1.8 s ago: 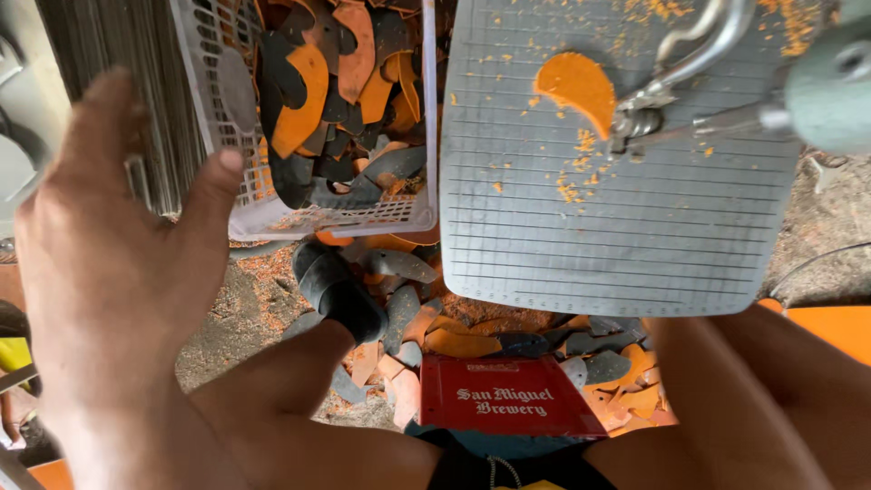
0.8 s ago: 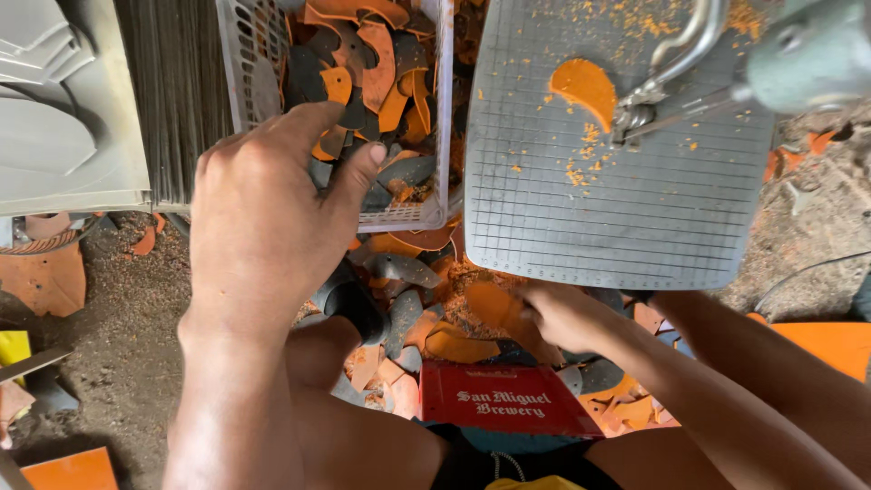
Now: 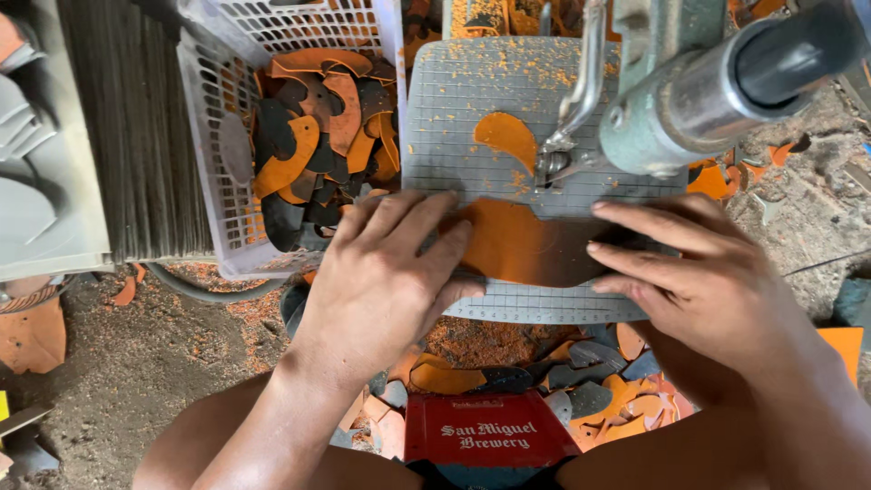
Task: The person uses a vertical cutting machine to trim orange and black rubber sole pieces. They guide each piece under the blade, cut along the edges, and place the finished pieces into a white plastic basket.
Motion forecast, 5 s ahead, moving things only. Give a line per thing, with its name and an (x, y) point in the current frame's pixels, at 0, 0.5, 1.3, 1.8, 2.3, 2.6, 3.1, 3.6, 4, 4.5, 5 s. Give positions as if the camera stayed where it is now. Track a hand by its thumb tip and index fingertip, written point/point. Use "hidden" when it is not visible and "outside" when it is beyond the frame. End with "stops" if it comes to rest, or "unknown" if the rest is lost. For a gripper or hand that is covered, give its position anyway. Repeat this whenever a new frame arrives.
orange and dark brown rubber sole piece: (533, 246) (527, 202) (531, 202) (532, 205) (536, 205) (536, 204) (543, 205) (536, 204) (540, 196) (543, 189) (538, 176)
left hand: (472, 286)/(461, 229) (485, 230)/(473, 182) (502, 242)/(474, 194) (522, 251)/(491, 205) (536, 246)/(508, 213) (543, 239)/(516, 213) (541, 260)/(516, 207) (487, 269)/(479, 231) (513, 275)/(491, 248) (532, 267)/(503, 254) (553, 262)/(516, 250)
right hand: (621, 283)/(600, 255) (591, 258)/(582, 231) (613, 223)/(601, 206) (605, 203)/(630, 167) (612, 157)/(635, 141) (655, 129)/(674, 114) (621, 178)/(635, 154) (563, 246)/(583, 203) (567, 225)/(586, 191) (574, 204)/(580, 173) (580, 195)/(578, 151)

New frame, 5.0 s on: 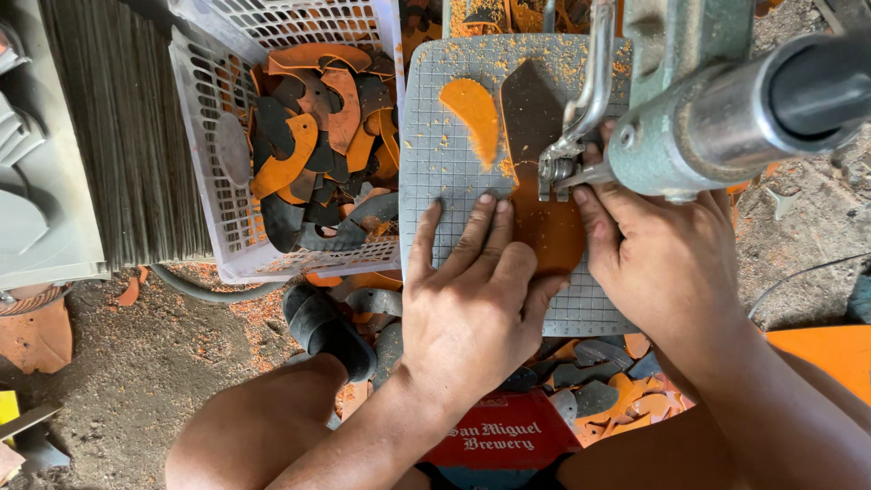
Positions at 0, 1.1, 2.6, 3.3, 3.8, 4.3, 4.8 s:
orange and dark brown rubber sole piece: (542, 184) (527, 166) (517, 143) (503, 133) (494, 126) (488, 122) (490, 92)
left hand: (557, 276)/(519, 263) (461, 204)/(479, 150) (510, 250)/(507, 182) (512, 246)/(506, 181) (513, 244)/(501, 178) (514, 240)/(500, 175) (509, 230)/(506, 172)
right hand: (586, 204)/(584, 157) (545, 274)/(575, 223) (571, 234)/(583, 187) (579, 217)/(591, 175) (572, 199)/(592, 145) (600, 176)/(598, 138) (605, 151)/(605, 128)

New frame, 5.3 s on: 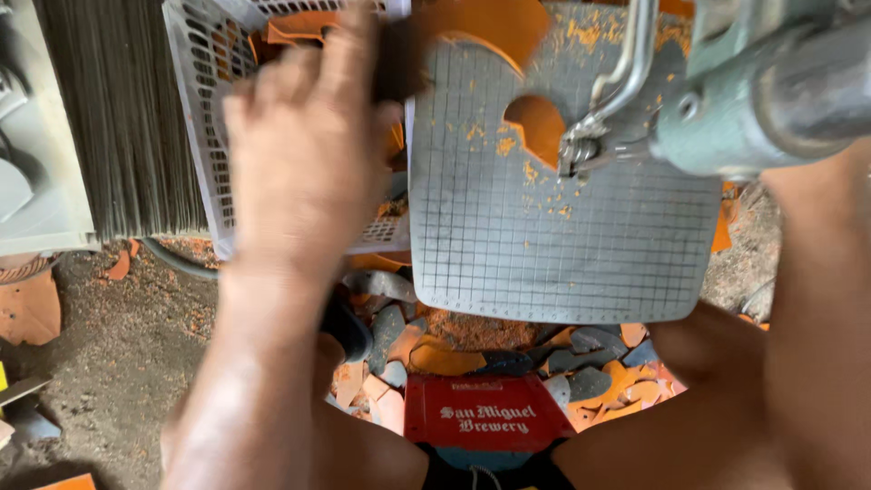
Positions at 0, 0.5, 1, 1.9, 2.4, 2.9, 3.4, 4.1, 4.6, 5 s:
orange and dark brown rubber sole piece: (460, 30) (276, 120) stops
orange rubber sole piece: (446, 359) (446, 359) (417, 361) (589, 219) (582, 209) (582, 206) (571, 200) (564, 184) stops
left hand: (377, 116)/(346, 7) (245, 200)/(183, 159) (274, 215)/(217, 165) (524, 290)/(516, 239) (529, 261)/(527, 221) (529, 254)/(524, 214) (516, 229)/(508, 195) (502, 183)/(473, 135) (502, 152)/(466, 95) (502, 142)/(478, 114)
right hand: (715, 67)/(726, 21) (473, 335)/(466, 309) (439, 366)/(430, 360) (644, 259)/(632, 207) (653, 219)/(641, 187) (659, 213)/(646, 205) (647, 213)/(642, 185) (599, 241)/(633, 198) (573, 236)/(620, 201) (581, 264)/(608, 202)

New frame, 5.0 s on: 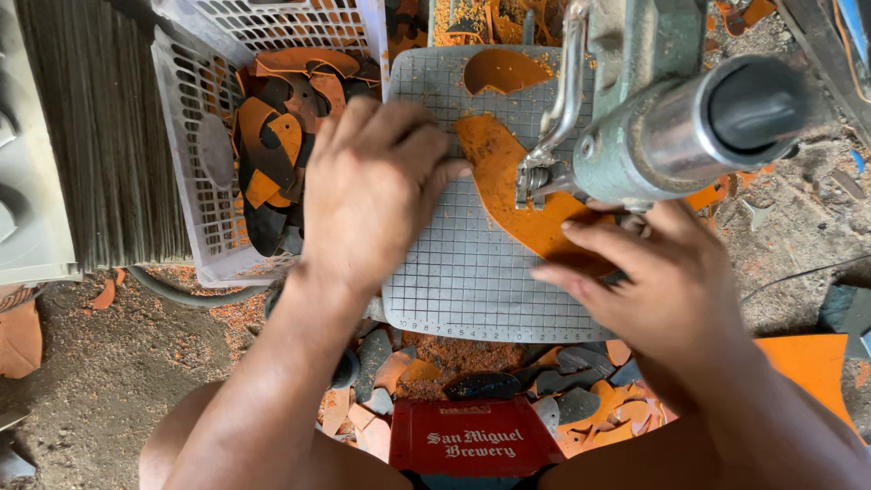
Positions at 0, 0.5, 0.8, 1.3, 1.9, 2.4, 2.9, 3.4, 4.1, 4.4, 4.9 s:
orange rubber sole piece: (528, 204) (530, 206) (530, 203) (532, 199) (533, 199) (530, 199) (533, 178) (524, 162) (528, 154) (530, 148) (532, 143)
left hand: (465, 172)/(442, 146) (503, 257)/(478, 192) (508, 251)/(479, 178) (505, 222)/(483, 155) (501, 187)/(502, 123) (503, 170)/(497, 106) (543, 266)/(493, 220) (530, 259)/(489, 206) (520, 247)/(491, 193) (510, 240)/(492, 182) (505, 226)/(494, 163)
right hand: (548, 286)/(571, 226) (587, 285)/(592, 256) (573, 297)/(583, 257) (543, 293)/(564, 249) (507, 279)/(537, 249) (504, 286)/(536, 239) (565, 262)/(568, 201) (559, 253)/(566, 199) (555, 236)/(562, 193) (560, 230)/(560, 191) (557, 221)/(562, 186)

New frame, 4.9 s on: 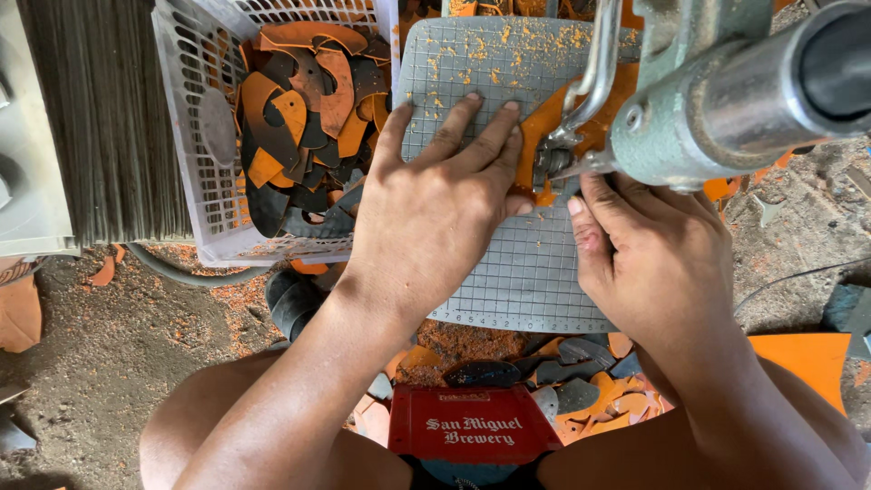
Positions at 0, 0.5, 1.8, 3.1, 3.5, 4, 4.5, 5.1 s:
orange rubber sole piece: (565, 116) (565, 111) (267, 171) stops
black rubber sole piece: (482, 373) (482, 373) (482, 373) (554, 234) (555, 227) (554, 222) (550, 218) (538, 203)
left hand: (521, 210)/(512, 142) (520, 197)/(515, 121) (187, 178)/(149, 160) (480, 308)/(477, 255) (495, 290)/(491, 249) (496, 274)/(491, 237) (483, 259)/(481, 218) (468, 213)/(453, 164)
right hand: (577, 206)/(583, 169) (580, 196)/(586, 154) (594, 215)/(601, 195) (632, 270)/(611, 252) (631, 234)/(622, 195) (614, 227)/(624, 186) (626, 225)/(621, 190) (582, 240)/(609, 202)

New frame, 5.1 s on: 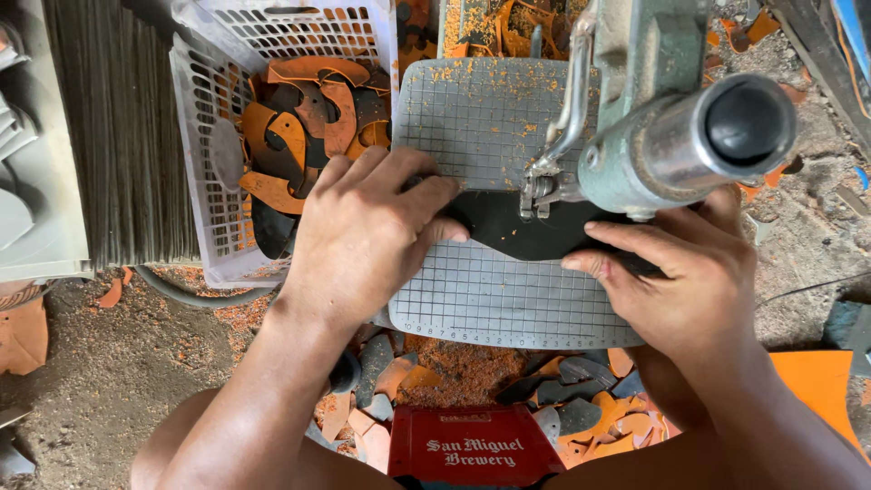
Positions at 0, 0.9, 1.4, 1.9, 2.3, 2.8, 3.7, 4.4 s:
black rubber sole piece: (531, 226) (529, 211) (538, 210) (541, 211) (540, 205) (541, 199) (545, 192) (537, 176)
left hand: (463, 236)/(448, 191) (462, 174)/(427, 132) (487, 252)/(476, 211) (512, 262)/(486, 197) (509, 244)/(488, 174) (503, 212)/(494, 151) (505, 177)/(507, 116) (533, 270)/(490, 224)
right hand: (572, 261)/(596, 225) (537, 261)/(578, 234) (622, 286)/(603, 251) (597, 289)/(590, 259) (561, 304)/(573, 255) (530, 298)/(554, 247) (495, 269)/(530, 235) (574, 258)/(569, 201)

